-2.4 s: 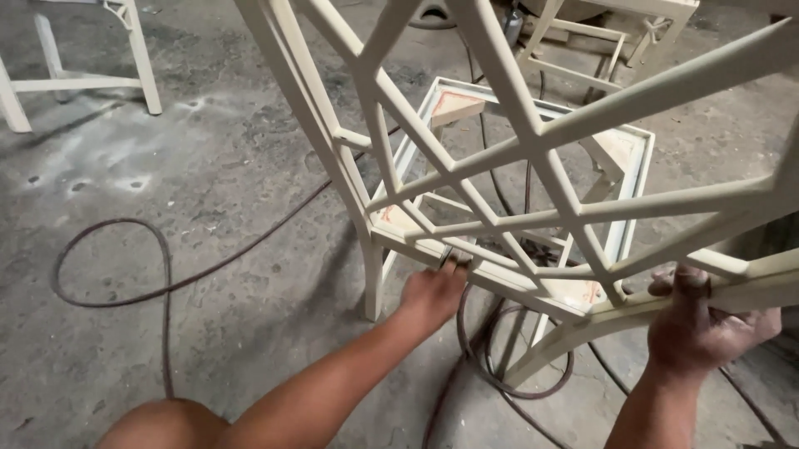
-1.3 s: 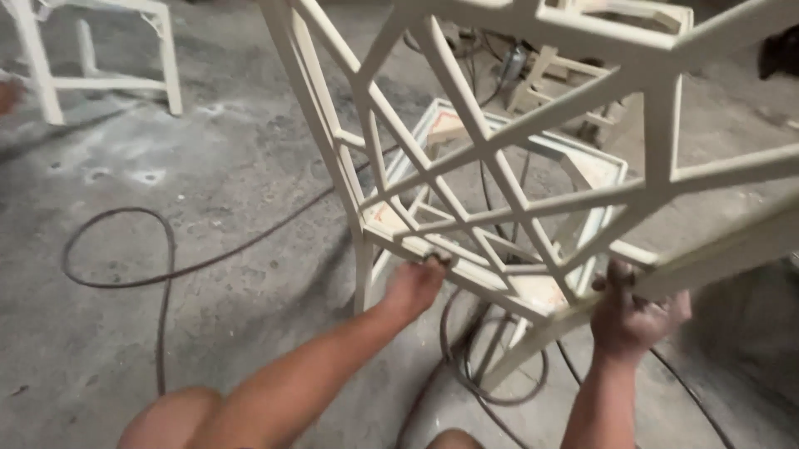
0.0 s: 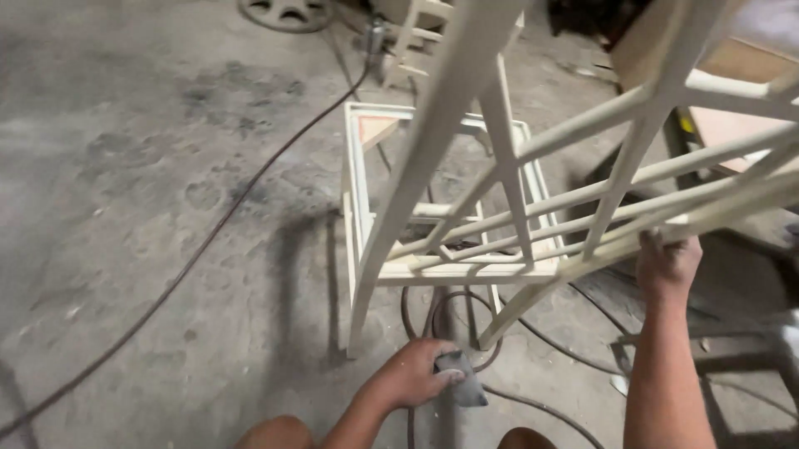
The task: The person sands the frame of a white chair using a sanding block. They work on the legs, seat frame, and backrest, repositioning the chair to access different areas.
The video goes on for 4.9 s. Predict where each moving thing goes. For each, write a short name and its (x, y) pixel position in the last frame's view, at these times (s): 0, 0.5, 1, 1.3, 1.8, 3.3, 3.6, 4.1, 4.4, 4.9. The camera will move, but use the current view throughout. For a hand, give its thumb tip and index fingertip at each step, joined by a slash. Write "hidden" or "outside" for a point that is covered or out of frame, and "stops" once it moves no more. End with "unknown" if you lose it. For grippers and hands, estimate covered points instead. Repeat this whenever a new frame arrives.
white lattice-back chair frame: (481, 227) (477, 229) (488, 249) (504, 261) (512, 263) (497, 274) (498, 273) stops
gray sanding block: (459, 377) (473, 321) (475, 292) (494, 311) (498, 309) (496, 312) (495, 315) (509, 318) (500, 314) (498, 308)
left hand: (461, 377)/(459, 351) (379, 292)/(381, 282) (399, 295)/(391, 269) (426, 316)/(406, 290) (414, 318)/(403, 311) (394, 328)/(383, 323) (397, 326)/(384, 313) (393, 329)/(378, 339) (400, 324)/(391, 308) (397, 328)/(391, 320)
right hand: (650, 234)/(666, 236) (462, 342)/(471, 341) (463, 294)/(474, 290) (482, 311)/(494, 311) (494, 310)/(498, 304) (488, 319)/(503, 323) (487, 323)/(496, 319) (508, 328)/(502, 303) (498, 323)/(497, 302) (486, 311)/(493, 316)

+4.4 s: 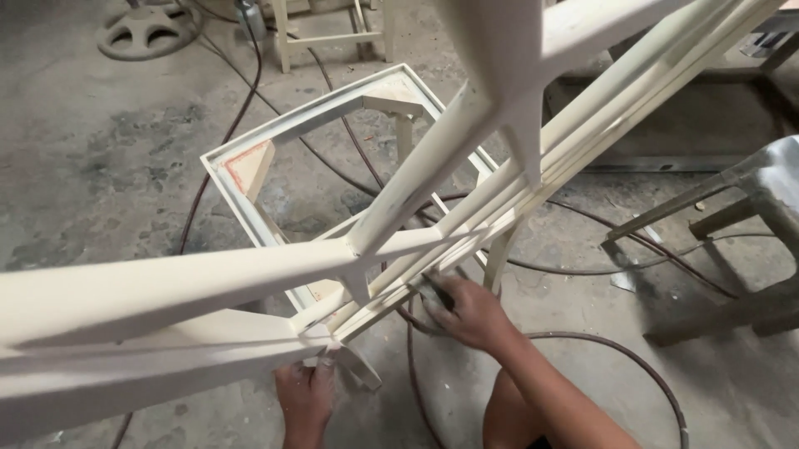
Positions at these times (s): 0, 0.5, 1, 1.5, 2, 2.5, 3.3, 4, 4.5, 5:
white lattice-back chair frame: (424, 238) (423, 236) (426, 234) (423, 248) (421, 252) (417, 253) (418, 250) stops
gray sanding block: (432, 292) (428, 286) (433, 346) (366, 339) (362, 338) (374, 346) (361, 342) (363, 345) (374, 334) (369, 331)
right hand: (430, 304)/(428, 278) (415, 295)/(428, 296) (428, 360)/(427, 321) (361, 359)/(356, 325) (358, 360)/(353, 339) (369, 380)/(356, 342) (353, 364)/(355, 326) (371, 371)/(357, 320) (393, 357)/(372, 321) (392, 360)/(361, 324)

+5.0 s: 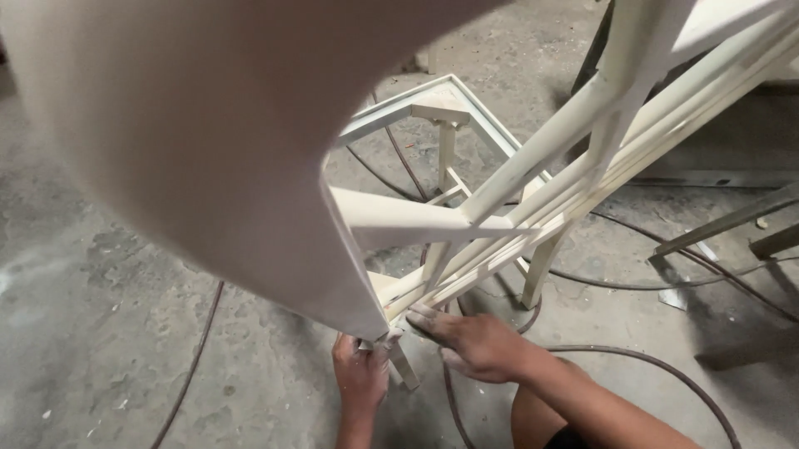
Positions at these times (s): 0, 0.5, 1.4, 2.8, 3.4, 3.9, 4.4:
white lattice-back chair frame: (474, 249) (473, 251) (464, 242) stops
gray sanding block: (419, 324) (453, 339) (422, 327) (469, 296) (457, 302) (454, 307) (469, 299)
left hand: (396, 331)/(381, 316) (397, 331)/(380, 322) (398, 330)/(381, 333) (397, 329)/(375, 341) (395, 329)/(379, 333) stops
right hand: (440, 353)/(412, 317) (473, 362)/(428, 323) (413, 335)/(413, 315) (466, 296)/(464, 288) (455, 304)/(451, 304) (469, 312)/(450, 302) (463, 300)/(462, 281)

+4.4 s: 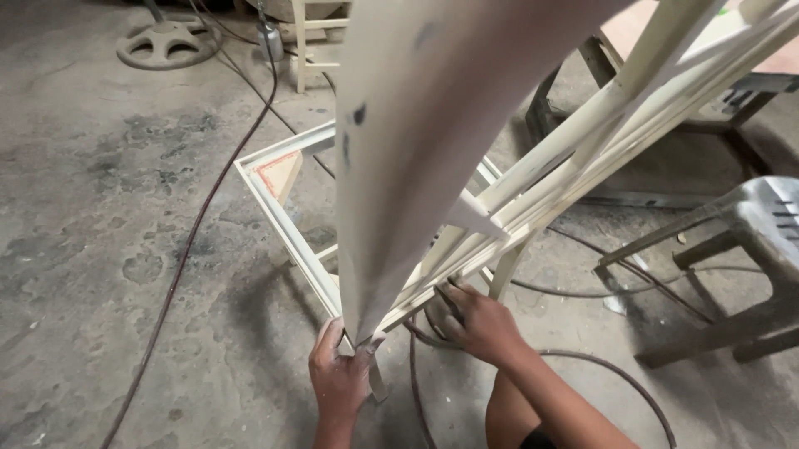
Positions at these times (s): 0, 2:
white lattice-back chair frame: (441, 249) outside
gray sanding block: (447, 306) outside
right hand: (442, 306)/(440, 288) outside

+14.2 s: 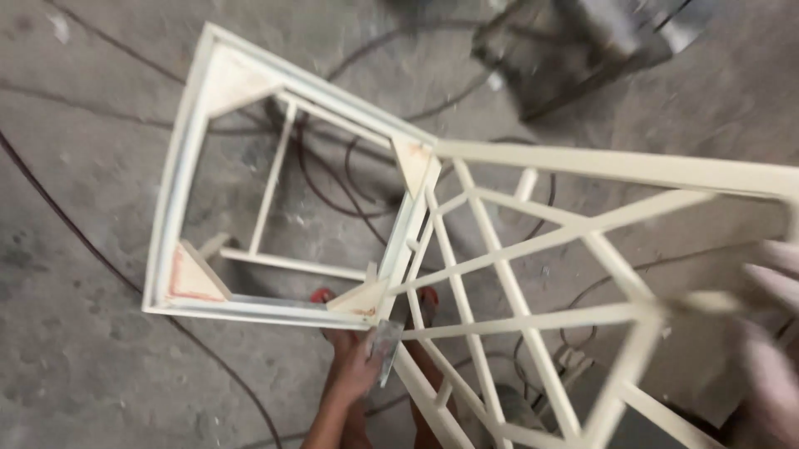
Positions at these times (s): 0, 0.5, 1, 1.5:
white lattice-back chair frame: (431, 256) (352, 360) (376, 438) outside
gray sanding block: (387, 349) (310, 417) (249, 444) outside
left hand: (384, 342)/(387, 315) (315, 424)/(316, 408) outside/(244, 425) outside
right hand: (734, 330)/(743, 275) (675, 349)/(651, 255) outside outside

